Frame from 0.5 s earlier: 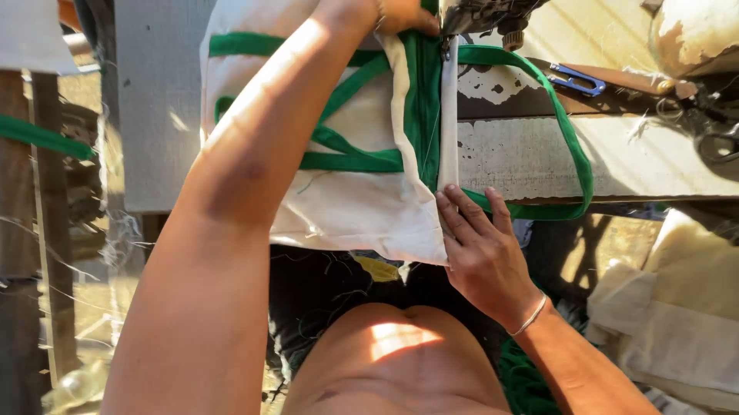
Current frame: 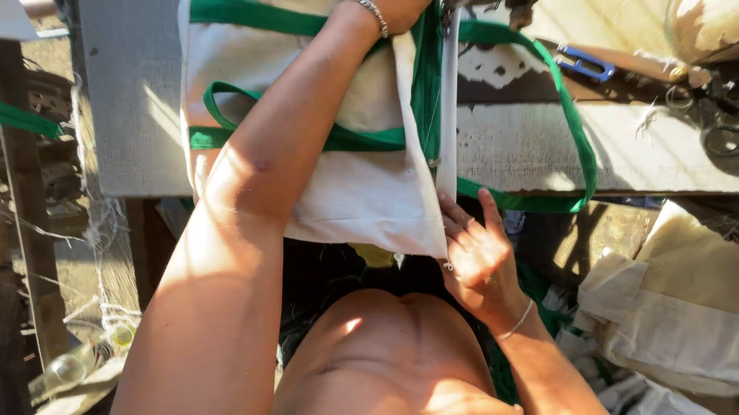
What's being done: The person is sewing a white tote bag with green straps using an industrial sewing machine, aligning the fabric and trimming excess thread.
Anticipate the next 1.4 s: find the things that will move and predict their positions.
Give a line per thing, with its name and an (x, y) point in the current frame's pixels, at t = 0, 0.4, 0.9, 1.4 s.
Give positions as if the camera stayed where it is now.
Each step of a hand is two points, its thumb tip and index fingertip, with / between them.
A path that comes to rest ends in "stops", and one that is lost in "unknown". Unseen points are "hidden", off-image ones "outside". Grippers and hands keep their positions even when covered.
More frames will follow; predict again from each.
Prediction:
white tote bag with green straps: (329, 121) (317, 107) (315, 112) (244, 123)
left hand: (416, 102)/(405, 92) (422, 188)/(425, 167) (420, 170)/(425, 151) (355, 142)/(346, 124)
right hand: (425, 244)/(427, 231) (425, 238)/(420, 226) (423, 243)/(418, 232) (383, 233)/(376, 223)

